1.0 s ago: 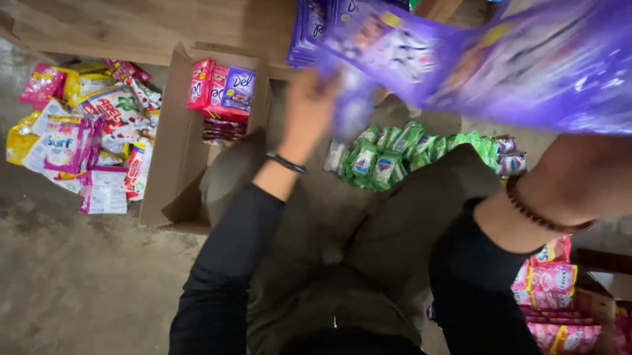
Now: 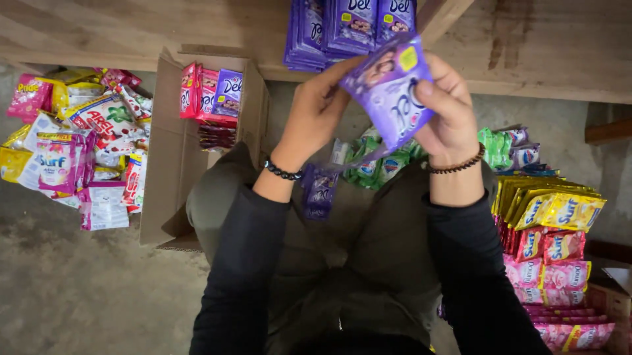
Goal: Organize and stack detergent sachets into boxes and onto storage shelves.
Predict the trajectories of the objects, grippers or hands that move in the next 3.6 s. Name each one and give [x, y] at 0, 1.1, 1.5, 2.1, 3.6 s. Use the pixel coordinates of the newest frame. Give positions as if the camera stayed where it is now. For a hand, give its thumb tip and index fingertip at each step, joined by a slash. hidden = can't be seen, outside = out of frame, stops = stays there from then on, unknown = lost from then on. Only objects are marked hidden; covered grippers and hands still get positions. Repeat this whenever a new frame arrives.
strip of purple Del sachets: [391, 99] [343, 90] [344, 96] [391, 101] [286, 118]
left hand: [346, 89]/[360, 58] [298, 50]/[340, 35] [330, 65]/[338, 49] [384, 125]/[394, 106] [115, 23]/outside
right hand: [423, 85]/[406, 58] [361, 88]/[364, 79] [365, 75]/[381, 59] [455, 35]/[450, 41] [411, 184]/[407, 140]

